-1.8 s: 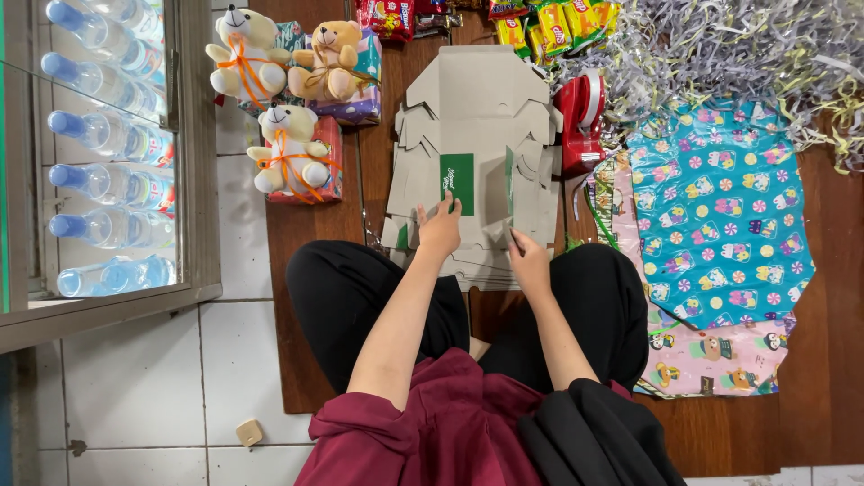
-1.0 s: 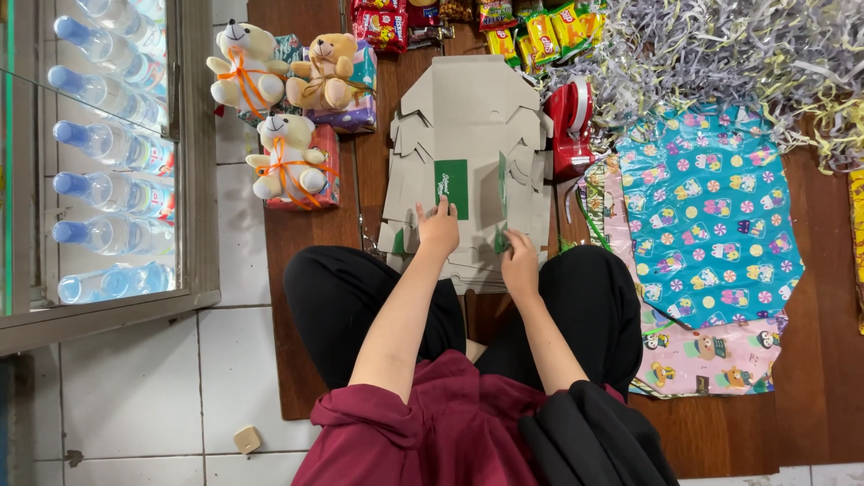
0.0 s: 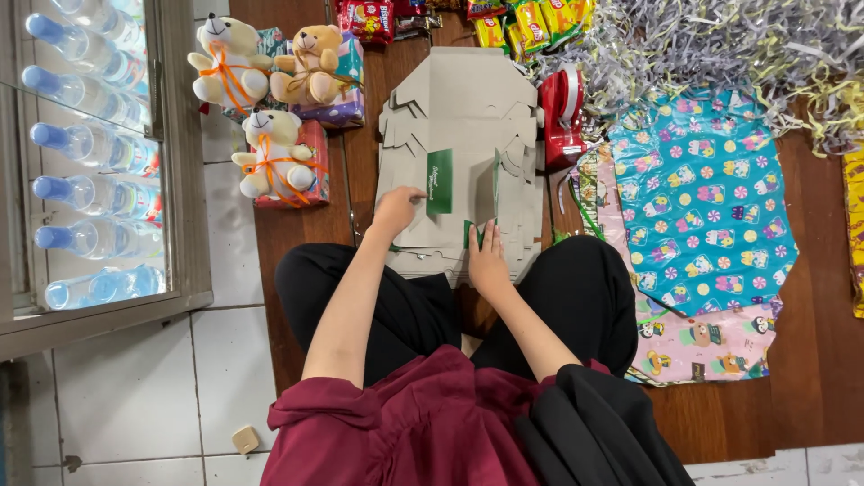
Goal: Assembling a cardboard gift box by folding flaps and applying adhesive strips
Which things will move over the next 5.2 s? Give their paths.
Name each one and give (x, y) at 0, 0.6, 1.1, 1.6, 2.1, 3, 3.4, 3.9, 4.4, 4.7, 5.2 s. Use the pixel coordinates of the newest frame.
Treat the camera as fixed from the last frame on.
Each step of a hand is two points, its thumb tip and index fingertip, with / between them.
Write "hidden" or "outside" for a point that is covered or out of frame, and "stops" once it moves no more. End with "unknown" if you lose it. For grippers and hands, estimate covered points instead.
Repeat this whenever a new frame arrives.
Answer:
left hand: (405, 207)/(426, 198) (437, 217)/(433, 212) (424, 246)/(436, 210) (439, 266)/(448, 215) (435, 238)/(438, 218) (451, 265)/(463, 205) (459, 253)/(465, 204) (475, 230)/(466, 204) (474, 234)/(463, 205) stops
right hand: (481, 261)/(474, 229) (483, 261)/(477, 228) (487, 263)/(480, 228) (483, 265)/(479, 231) (493, 251)/(503, 231) (478, 230)/(474, 218) (493, 176)/(509, 155) (488, 184)/(489, 149) (484, 174)/(487, 127) (483, 172)/(487, 124) (480, 194)/(484, 170)

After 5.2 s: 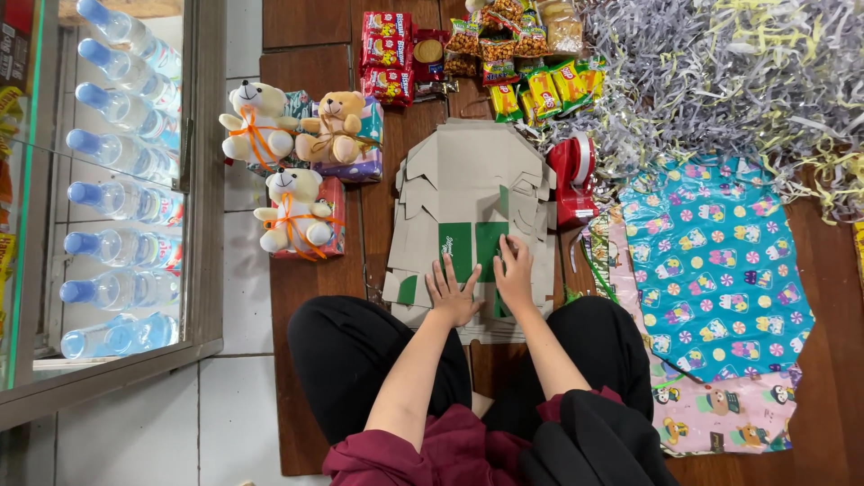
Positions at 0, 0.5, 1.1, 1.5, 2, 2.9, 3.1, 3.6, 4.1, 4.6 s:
green and grey cardboard box blank: (474, 225) (475, 225) (477, 228) (479, 230) (479, 226) (481, 241) stops
left hand: (485, 299)/(479, 264) (468, 290)/(462, 260) (422, 225)/(411, 212) (479, 243)/(456, 215) (487, 248)/(456, 213) (477, 293)/(461, 263) (486, 298)/(462, 266) stops
right hand: (496, 257)/(500, 234) (469, 275)/(489, 247) (471, 282)/(494, 252) (473, 283)/(495, 253) (472, 281)/(494, 251) (506, 278)/(501, 270) (516, 274)/(511, 263) (523, 222)/(538, 208) (500, 227)/(514, 199) (501, 238)/(515, 172)

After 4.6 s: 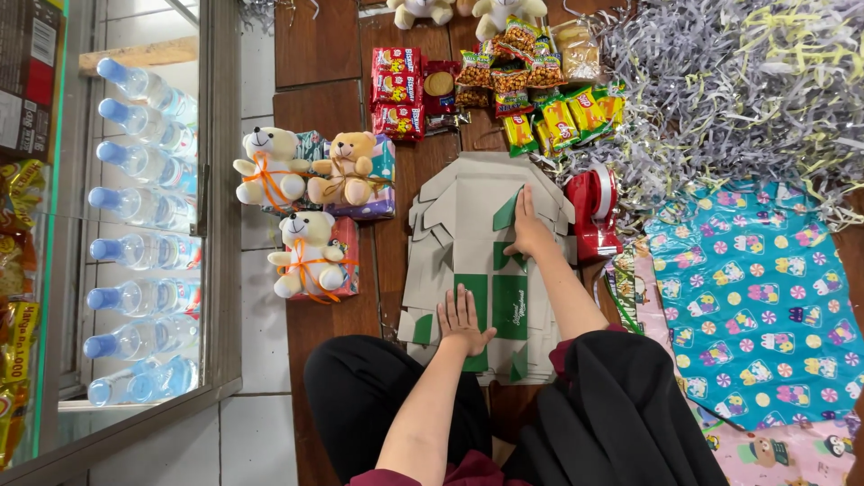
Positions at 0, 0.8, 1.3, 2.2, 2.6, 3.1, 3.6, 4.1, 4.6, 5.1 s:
left hand: (497, 326)/(469, 294) (498, 324)/(470, 292) (495, 325)/(468, 291) (491, 321)/(466, 287) (486, 325)/(467, 290) (473, 293)/(464, 278) (434, 210)/(426, 205) (499, 226)/(473, 208) (486, 216)/(470, 208) (443, 267)/(444, 257)
right hand: (508, 262)/(520, 194) (506, 249)/(523, 212) (486, 293)/(507, 262) (495, 303)/(501, 280) stops

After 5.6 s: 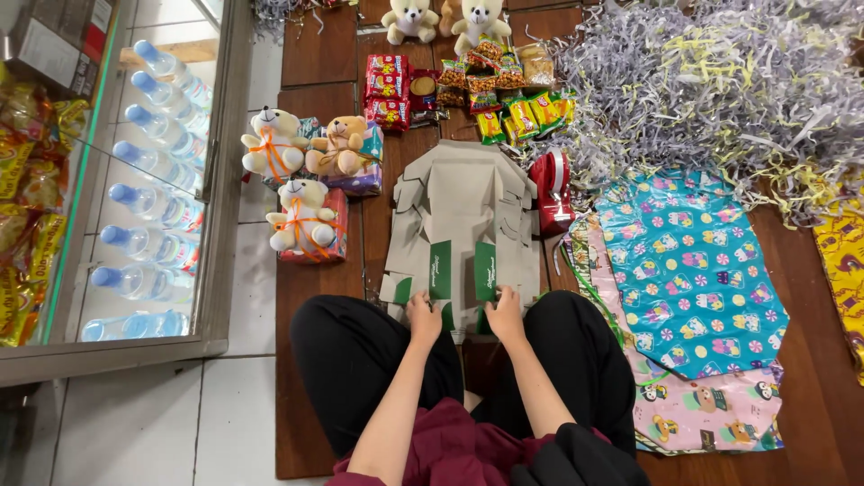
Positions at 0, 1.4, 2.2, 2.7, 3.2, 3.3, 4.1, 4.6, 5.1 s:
left hand: (436, 307)/(424, 294) (429, 308)/(426, 285) (437, 306)/(433, 285) (442, 307)/(443, 295) (440, 299)/(441, 295) (443, 299)/(443, 295) (439, 296)/(438, 296) (457, 281)/(437, 255) (464, 286)/(440, 258)
right hand: (486, 304)/(496, 289) (486, 301)/(496, 288) (470, 300)/(479, 272) (446, 321)/(477, 273) (446, 323)/(478, 273) (445, 323)/(478, 274) (444, 323)/(478, 274) (446, 326)/(480, 277) (459, 319)/(481, 280)

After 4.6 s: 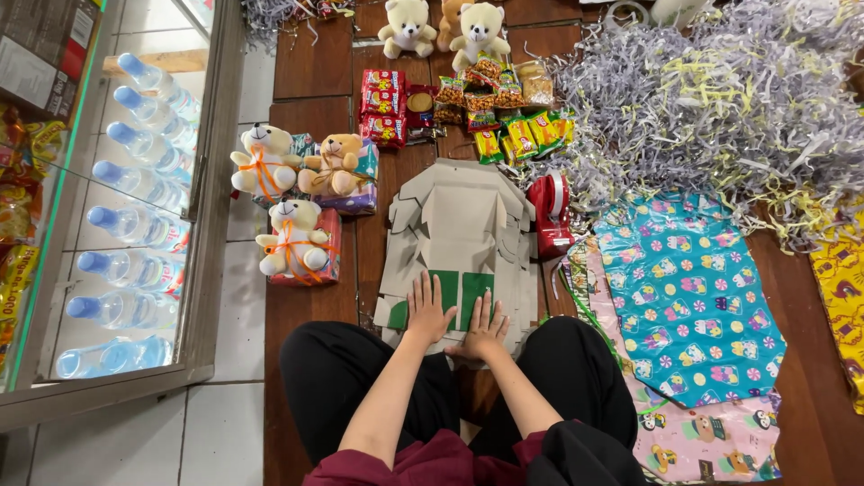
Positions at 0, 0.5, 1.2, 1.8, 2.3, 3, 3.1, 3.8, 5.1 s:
right hand: (444, 351)/(480, 300) (458, 344)/(481, 303) (485, 298)/(485, 255) (482, 302)/(483, 254) (468, 303)/(475, 264) (457, 332)/(465, 289) (456, 335)/(466, 289) (462, 330)/(466, 288) (500, 251)/(507, 235)

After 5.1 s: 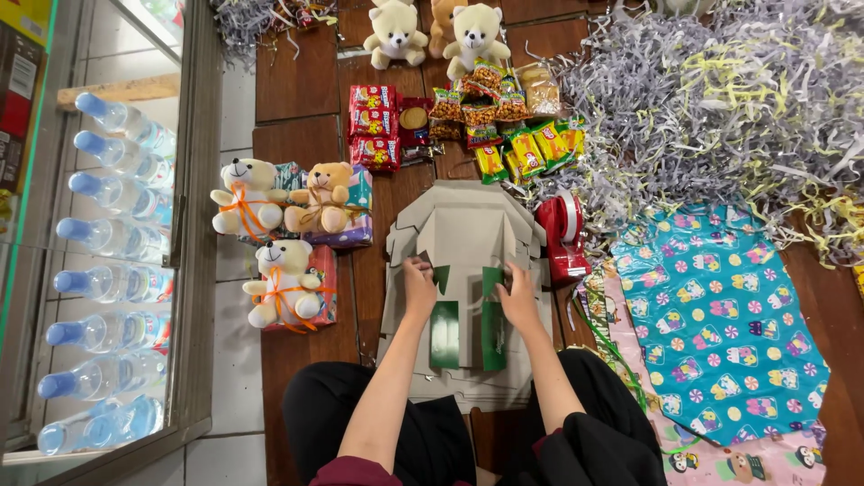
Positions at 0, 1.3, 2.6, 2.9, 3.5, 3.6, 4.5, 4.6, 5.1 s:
green and grey cardboard box blank: (467, 286) (462, 303) (454, 308) (456, 305) (457, 305) (457, 304) (458, 310) (458, 309) (455, 321)
left hand: (425, 277)/(418, 261) (413, 259)/(419, 264) (455, 340)/(434, 306) (452, 349)/(434, 317) (447, 379)/(444, 350) (447, 376)/(444, 348) (451, 382)/(448, 363) (452, 379)/(449, 363) (420, 373)/(422, 349)
right hand: (500, 282)/(508, 262) (488, 268)/(494, 264) (480, 374)/(472, 332) (479, 386)/(470, 346) (467, 375)/(473, 340) (467, 374)/(475, 339) (468, 361)/(474, 348) (470, 361)/(474, 345) (490, 354)/(501, 330)

